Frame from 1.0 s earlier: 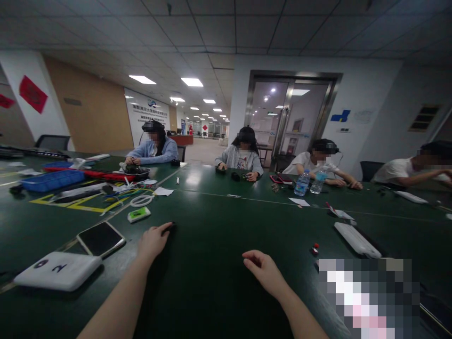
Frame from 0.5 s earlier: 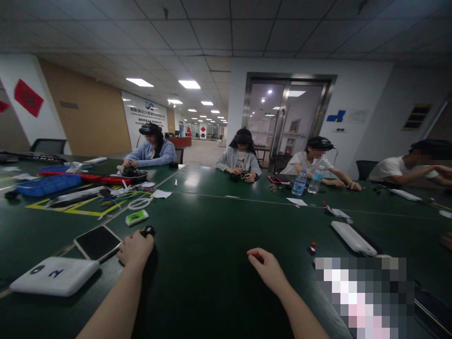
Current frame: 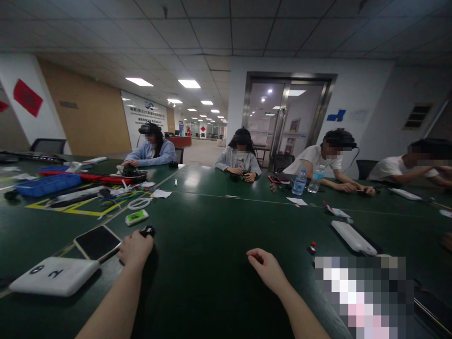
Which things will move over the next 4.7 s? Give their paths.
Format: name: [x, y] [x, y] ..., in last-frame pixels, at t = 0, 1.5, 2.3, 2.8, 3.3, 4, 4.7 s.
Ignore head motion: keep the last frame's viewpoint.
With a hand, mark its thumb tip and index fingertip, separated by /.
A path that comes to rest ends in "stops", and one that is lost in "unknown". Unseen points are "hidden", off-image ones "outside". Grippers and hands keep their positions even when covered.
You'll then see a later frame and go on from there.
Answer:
small black device: [145, 233] [146, 232] [146, 232] [147, 232] [151, 229] [147, 229] [222, 262]
left hand: [148, 235]/[140, 232] [149, 234]/[141, 231] [148, 234]/[140, 234] [151, 232]/[141, 234] [155, 228]/[145, 230] [152, 230]/[143, 232] [218, 270]/[226, 254]
right hand: [250, 258]/[246, 255] [250, 259]/[245, 256] [250, 260]/[245, 256] [250, 258]/[245, 255] [250, 252]/[246, 250] [254, 249]/[251, 246] [231, 274]/[225, 261]

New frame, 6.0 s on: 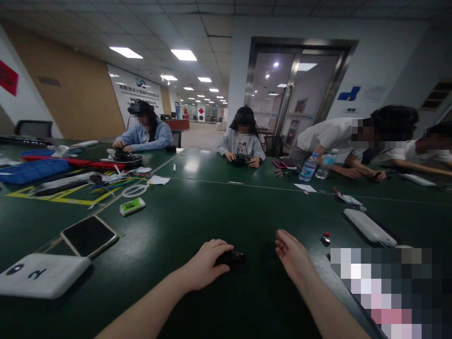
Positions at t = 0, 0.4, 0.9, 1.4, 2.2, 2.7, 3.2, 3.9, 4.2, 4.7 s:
small black device: [230, 258] [230, 259] [229, 258] [229, 259] [225, 253] [146, 221] stops
small dark device cover: [277, 234] [276, 231] [246, 250] [245, 264] [242, 258] hidden hidden hidden hidden hidden
left hand: [228, 270]/[236, 249] [227, 271]/[235, 250] [227, 271]/[235, 251] [228, 271]/[236, 252] [222, 261]/[228, 245] [150, 223]/[143, 226] [147, 223]/[139, 223] unknown
right hand: [278, 230]/[279, 231] [275, 231]/[276, 229] [245, 257]/[241, 249] [238, 270]/[233, 261] [239, 265]/[235, 251] [263, 246]/[257, 242] [269, 245]/[264, 239] stops

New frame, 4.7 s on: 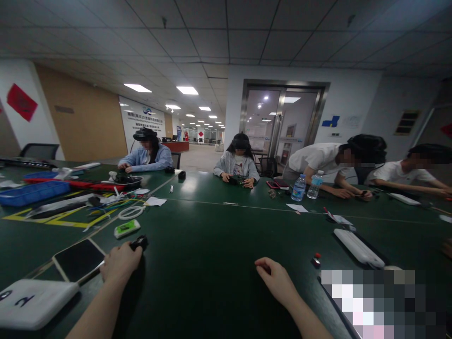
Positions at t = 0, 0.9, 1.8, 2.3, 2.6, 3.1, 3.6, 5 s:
small black device: [139, 244] [138, 243] [186, 251] [222, 290] stops
small dark device cover: hidden hidden hidden hidden hidden [270, 253] [264, 254] [235, 291]
left hand: [141, 245]/[132, 244] [141, 245]/[131, 246] [186, 260]/[185, 251] [220, 303]/[229, 286] [220, 303]/[230, 287] [219, 301]/[228, 282] stops
right hand: [260, 269]/[254, 265] [259, 269]/[254, 265] [259, 270]/[253, 265] [234, 310]/[228, 292] [233, 301]/[229, 292] [270, 251]/[269, 250] [265, 251]/[262, 252] [230, 300]/[224, 291]

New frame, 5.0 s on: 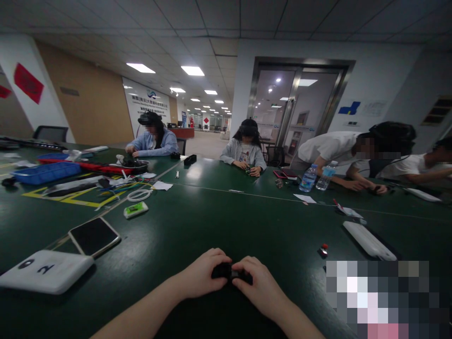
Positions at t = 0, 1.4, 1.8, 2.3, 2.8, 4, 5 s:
small black device: [225, 271] [151, 223] [153, 223] [152, 223] [151, 223] [229, 266] [228, 267]
small dark device cover: [240, 274] hidden hidden hidden hidden [247, 266] hidden
left hand: [225, 283]/[235, 267] [153, 224]/[145, 222] [152, 223]/[149, 220] [153, 222]/[150, 220] [152, 222]/[140, 220] [226, 277]/[234, 264] [226, 279]/[234, 261]
right hand: [235, 282]/[230, 273] [252, 261]/[247, 252] [251, 262]/[247, 253] [252, 263]/[247, 253] [252, 262]/[247, 253] [242, 274]/[239, 258] [274, 240]/[272, 238]

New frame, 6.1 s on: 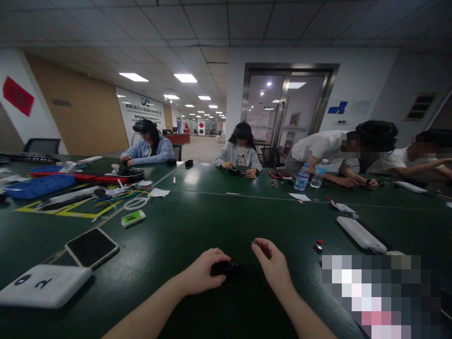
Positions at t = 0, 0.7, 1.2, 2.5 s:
small black device: [226, 269] [224, 269] [223, 269] [184, 233]
small dark device cover: [254, 243] [238, 272] [237, 272] hidden
left hand: [224, 279]/[233, 263] [225, 280]/[233, 265] [225, 280]/[234, 265] [181, 239]/[188, 233]
right hand: [255, 246]/[253, 241] [234, 278]/[230, 271] [233, 278]/[229, 272] [256, 256]/[252, 254]

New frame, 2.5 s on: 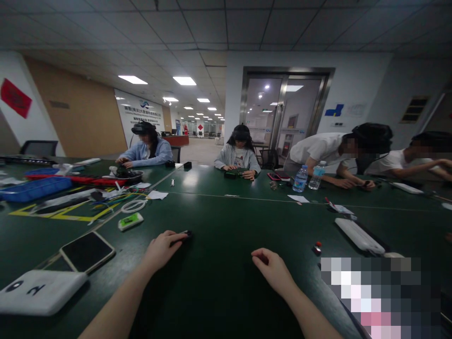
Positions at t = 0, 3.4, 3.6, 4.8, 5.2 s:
small black device: [182, 236] [150, 235] [149, 235] hidden [151, 237]
left hand: [179, 242]/[186, 236] [149, 238]/[146, 235] [150, 237]/[144, 236] unknown

